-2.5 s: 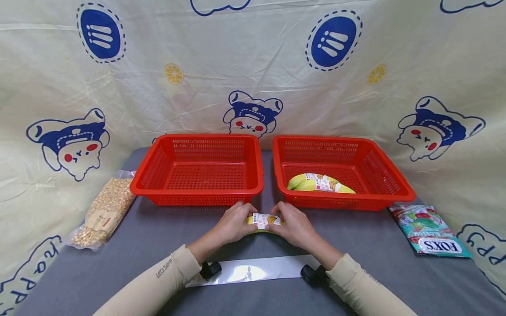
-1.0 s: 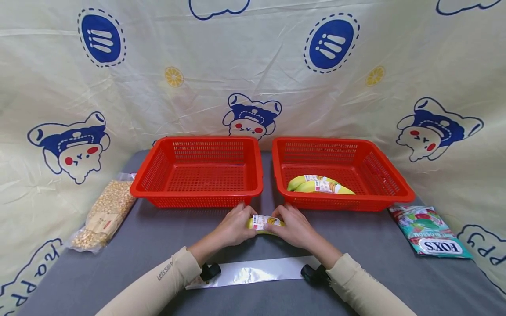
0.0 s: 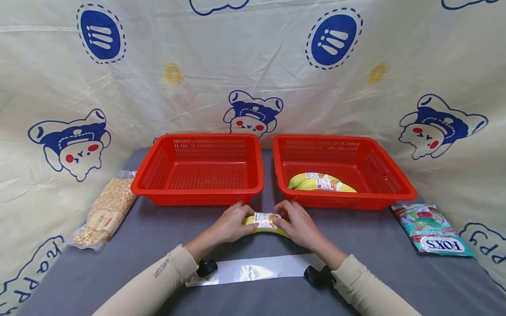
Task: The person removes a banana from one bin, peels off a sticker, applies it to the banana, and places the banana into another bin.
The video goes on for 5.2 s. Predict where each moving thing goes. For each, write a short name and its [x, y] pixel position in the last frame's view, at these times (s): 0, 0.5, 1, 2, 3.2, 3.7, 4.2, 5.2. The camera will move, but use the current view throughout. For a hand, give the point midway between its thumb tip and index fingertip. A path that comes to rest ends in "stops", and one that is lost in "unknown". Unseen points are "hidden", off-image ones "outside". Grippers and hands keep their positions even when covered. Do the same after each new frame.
right hand: [281, 216] [275, 220] [281, 221] [275, 221] [280, 224] [281, 224] [311, 207] [351, 196]

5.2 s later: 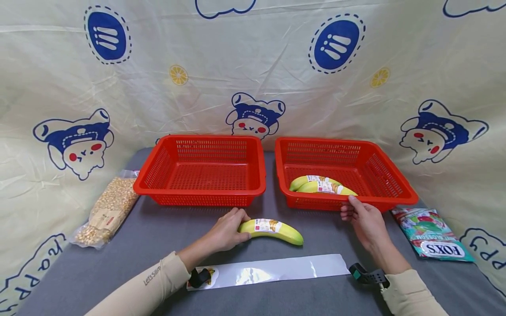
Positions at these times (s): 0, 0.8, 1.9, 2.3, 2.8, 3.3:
yellow banana: [268, 227] [273, 227] [325, 163] [327, 169] [326, 174] hidden
printed white sticker: [268, 226] [272, 226] [322, 161] [324, 167] [324, 171] hidden
left hand: [260, 227] [262, 224] [312, 164] [316, 172] [316, 175] unknown

